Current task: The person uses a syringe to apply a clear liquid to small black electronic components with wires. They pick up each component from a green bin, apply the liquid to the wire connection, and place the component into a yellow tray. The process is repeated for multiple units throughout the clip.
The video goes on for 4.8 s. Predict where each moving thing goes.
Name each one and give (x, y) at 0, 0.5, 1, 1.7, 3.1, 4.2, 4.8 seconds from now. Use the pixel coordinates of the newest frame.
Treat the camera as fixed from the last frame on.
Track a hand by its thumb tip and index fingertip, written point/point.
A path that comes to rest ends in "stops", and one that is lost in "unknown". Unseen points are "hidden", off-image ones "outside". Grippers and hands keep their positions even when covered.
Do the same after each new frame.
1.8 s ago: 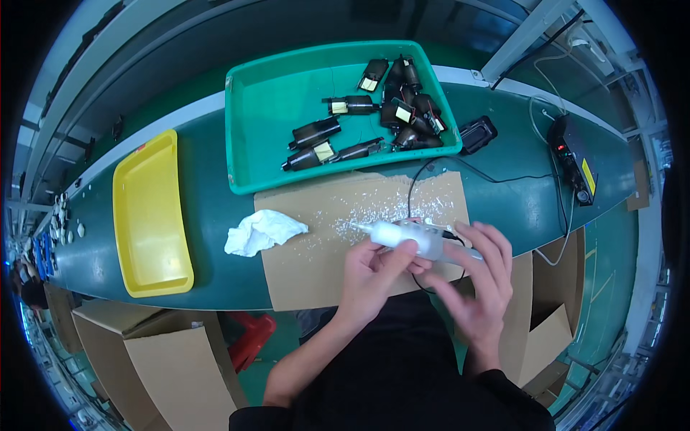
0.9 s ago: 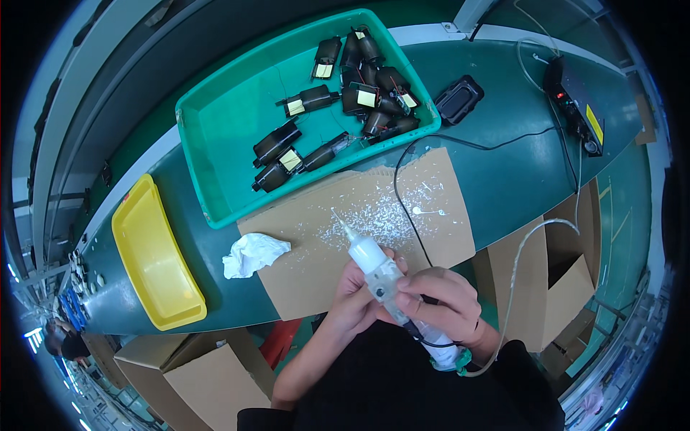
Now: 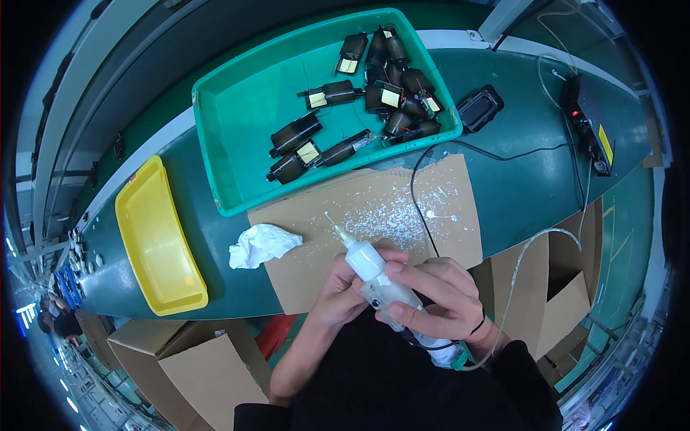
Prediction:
glue dispensing syringe: (399, 302) (394, 296) (382, 298) (387, 274) (397, 271) (425, 268) (384, 314)
crumpled white tissue: (262, 245) (262, 245) (262, 245) (262, 245) (262, 245) (262, 239) (275, 285)
left hand: (358, 288)/(398, 255) (366, 287)/(385, 246) (339, 288)/(378, 259) (358, 240)/(362, 246) (354, 241)/(357, 247) (260, 249)/(249, 235) (289, 297)/(274, 269)
right hand: (394, 309)/(393, 307) (389, 303)/(386, 300) (375, 309)/(376, 278) (391, 285)/(372, 281) (394, 283)/(382, 280) (407, 270)/(419, 242) (381, 326)/(387, 286)

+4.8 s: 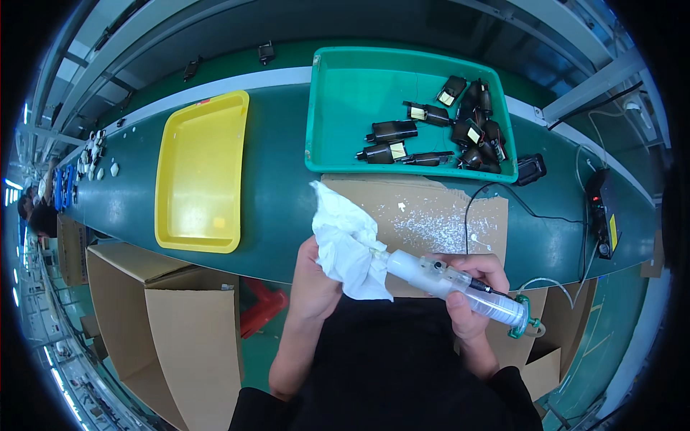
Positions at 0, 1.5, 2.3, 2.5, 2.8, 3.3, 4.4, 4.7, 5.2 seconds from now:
glue dispensing syringe: (453, 287) (536, 196) (606, 127) (589, 119) (575, 112) (563, 111) (561, 136) stops
crumpled white tissue: (347, 244) (380, 187) stops
black wired component: (265, 52) (265, 52) (414, 13) (465, 43) (461, 33) (472, 30) (470, 48) stops
left hand: (358, 257)/(353, 228) (304, 66)/(297, 62) (378, 8)/(427, 24) (432, 41)/(473, 64) (428, 37)/(477, 63) (453, 54)/(469, 66) (474, 119)/(466, 79) (468, 123)/(464, 78) (467, 126)/(466, 80)
right hand: (451, 295)/(459, 265) (513, 185)/(516, 180) (613, 110)/(599, 102) (598, 92)/(588, 102) (591, 96)/(576, 96) (579, 99)/(569, 92) (540, 144)/(569, 116) (535, 154)/(567, 115) (541, 153)/(570, 119)

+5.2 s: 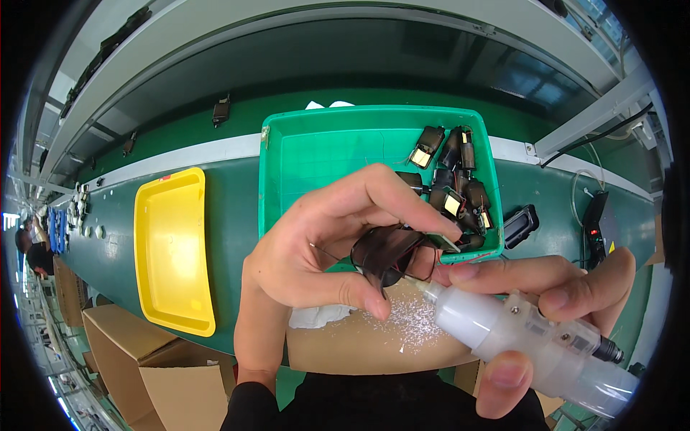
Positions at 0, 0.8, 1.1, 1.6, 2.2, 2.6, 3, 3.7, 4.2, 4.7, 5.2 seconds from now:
glue dispensing syringe: (530, 345) (523, 346) (526, 346) (519, 340) (570, 318) (576, 311) (540, 332) (524, 346) (503, 338) (508, 348) (508, 355)
black wired component: (386, 252) (376, 256) (377, 256) (356, 253) (147, 225) stops
black wired component: (358, 211) (358, 211) (358, 211) (358, 211) (358, 211) (357, 176) (387, 235) (383, 259) (369, 248) (369, 255) (351, 261)
left hand: (389, 334)/(414, 219) (384, 343)/(412, 238) (380, 344)/(413, 237) (369, 329)/(403, 215) (290, 199)/(289, 172) (372, 192)/(373, 154) (349, 219)/(427, 196) (364, 296)/(425, 211) (372, 299)/(413, 211) (374, 323)/(417, 223) (362, 336)/(420, 229)
right hand: (483, 377)/(563, 287) (501, 387)/(566, 283) (503, 386)/(566, 278) (524, 410)/(576, 283) (589, 314)/(604, 249) (591, 305)/(606, 242) (531, 370)/(581, 270) (491, 365)/(557, 278) (440, 359)/(535, 293) (450, 357)/(538, 294) (458, 369)/(542, 297)

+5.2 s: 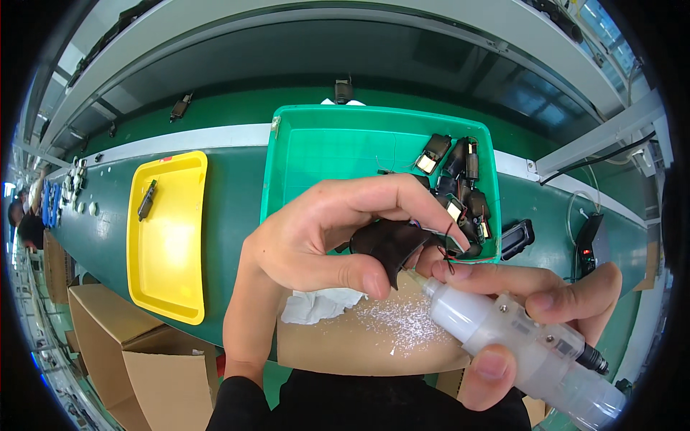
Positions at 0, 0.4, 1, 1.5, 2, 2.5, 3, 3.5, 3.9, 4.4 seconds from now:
glue dispensing syringe: (523, 349) (528, 351) (525, 347) (526, 345) (559, 334) (563, 325) (549, 323) (540, 338) (522, 339) (523, 344)
black wired component: (387, 246) (390, 245) (379, 247) (372, 245) (168, 215) (157, 201) stops
black wired component: (348, 233) (348, 233) (348, 233) (348, 233) (348, 233) (353, 210) (403, 217) (412, 239) (400, 237) (403, 242)
left hand: (381, 328)/(438, 227) (377, 329)/(441, 225) (371, 323)/(438, 227) (363, 293)/(429, 214) (181, 196)/(175, 176) (350, 223)/(353, 197) (390, 200)/(449, 167) (376, 269)/(452, 193) (388, 279)/(443, 201) (379, 285)/(443, 212)
right hand: (479, 362)/(552, 296) (493, 362)/(556, 298) (498, 361)/(554, 289) (509, 376)/(567, 285) (563, 338)/(590, 270) (568, 318)/(593, 257) (549, 330)/(575, 261) (524, 365)/(570, 279) (488, 354)/(554, 288) (469, 363)/(552, 293)

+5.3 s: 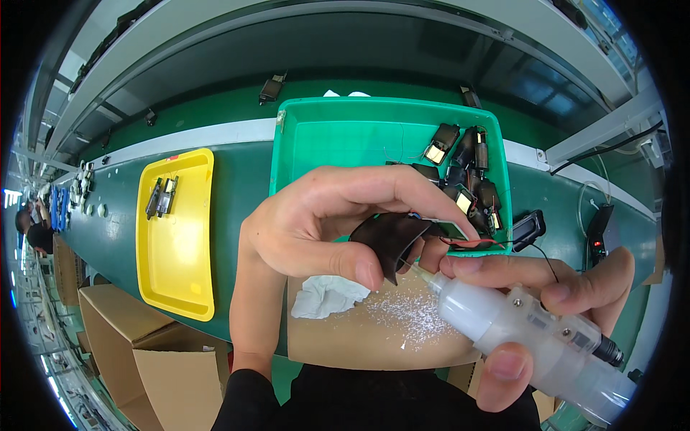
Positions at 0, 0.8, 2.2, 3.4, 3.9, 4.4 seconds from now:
glue dispensing syringe: (530, 343) (533, 344) (651, 253) (628, 281) (599, 271) (591, 268)
black wired component: (388, 240) (385, 242) (189, 212) stops
black wired component: (470, 98) (470, 98) (470, 98) (498, 117) (525, 151) (510, 156)
left hand: (366, 308)/(442, 221) (364, 319)/(446, 225) (366, 108)/(376, 87) (418, 80)/(467, 88) (476, 176)/(492, 165) (474, 206)/(500, 177)
right hand: (487, 370)/(565, 285) (501, 383)/(573, 282) (659, 218)/(654, 203) (644, 261)/(631, 227) (597, 268)/(604, 223) (581, 278)/(601, 226)

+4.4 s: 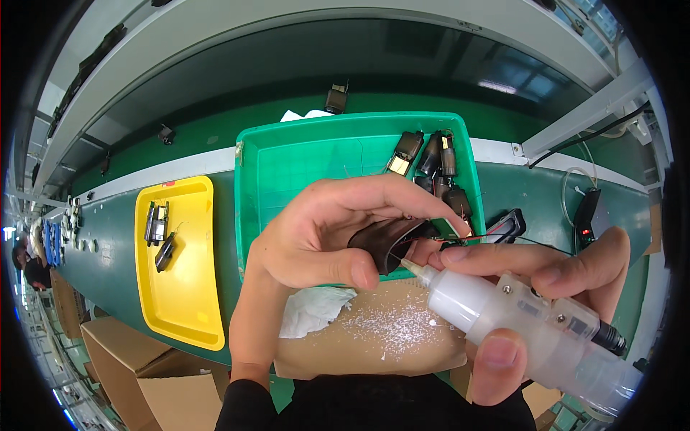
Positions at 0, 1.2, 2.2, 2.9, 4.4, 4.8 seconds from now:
glue dispensing syringe: (528, 332) (522, 338) (575, 317) (624, 257) (501, 343) (494, 349)
black wired component: (386, 241) (373, 247) (241, 219) (172, 280) stops
black wired component: (336, 98) (336, 98) (336, 98) (411, 85) (355, 256) (349, 258)
left hand: (363, 283)/(435, 213) (354, 294)/(432, 221) (275, 232)/(279, 180) (421, 93)/(399, 82) (351, 336)/(415, 226) (342, 354)/(415, 236)
right hand: (498, 359)/(560, 267) (476, 365)/(555, 277) (609, 325)/(609, 253) (648, 238)/(637, 209) (442, 371)/(528, 280) (429, 371)/(526, 293)

